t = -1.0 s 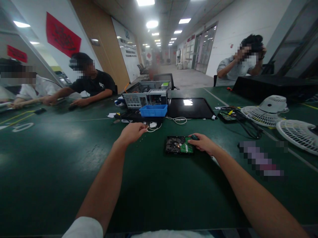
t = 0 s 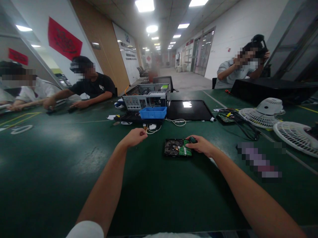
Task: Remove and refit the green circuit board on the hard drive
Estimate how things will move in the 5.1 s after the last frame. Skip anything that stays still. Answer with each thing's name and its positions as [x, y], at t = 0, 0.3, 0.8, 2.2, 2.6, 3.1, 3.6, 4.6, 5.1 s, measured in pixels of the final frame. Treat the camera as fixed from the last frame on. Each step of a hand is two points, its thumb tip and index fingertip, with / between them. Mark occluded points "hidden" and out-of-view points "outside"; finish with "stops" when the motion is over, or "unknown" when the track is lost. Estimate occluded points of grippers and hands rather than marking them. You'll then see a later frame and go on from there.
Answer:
tiny metal screw: [147, 135] [172, 136] [179, 140] hidden hidden hidden hidden hidden hidden
left hand: [147, 136]/[147, 137] [173, 137]/[171, 138] [182, 138]/[180, 140] [191, 160]/[192, 153] stops
right hand: [186, 144]/[186, 140] [186, 138]/[189, 139] [182, 140]/[181, 139] [189, 140]/[187, 141] [189, 141]/[188, 141] [188, 142]/[188, 142] [190, 141]/[188, 140] [189, 144]/[187, 144] [195, 136]/[193, 133]

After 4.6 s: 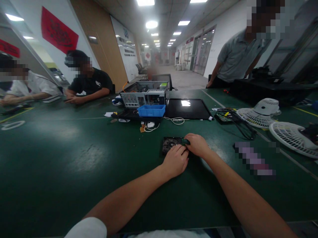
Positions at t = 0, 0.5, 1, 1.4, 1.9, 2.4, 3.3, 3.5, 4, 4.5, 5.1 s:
screwdriver with dark green handle: [186, 141] [194, 135] [197, 128] [195, 129] [193, 130] stops
left hand: [189, 159]/[190, 152] [189, 160]/[191, 153] [186, 159]/[189, 150] [187, 158]/[188, 150] [187, 158]/[188, 150] [187, 158]/[188, 150] [184, 160]/[186, 151] [182, 160]/[184, 151] stops
right hand: [187, 142]/[186, 143] [193, 134]/[192, 132] [194, 128]/[196, 122] [192, 129]/[194, 124] [190, 131]/[192, 125] [189, 132]/[192, 119] [189, 131]/[193, 122] stops

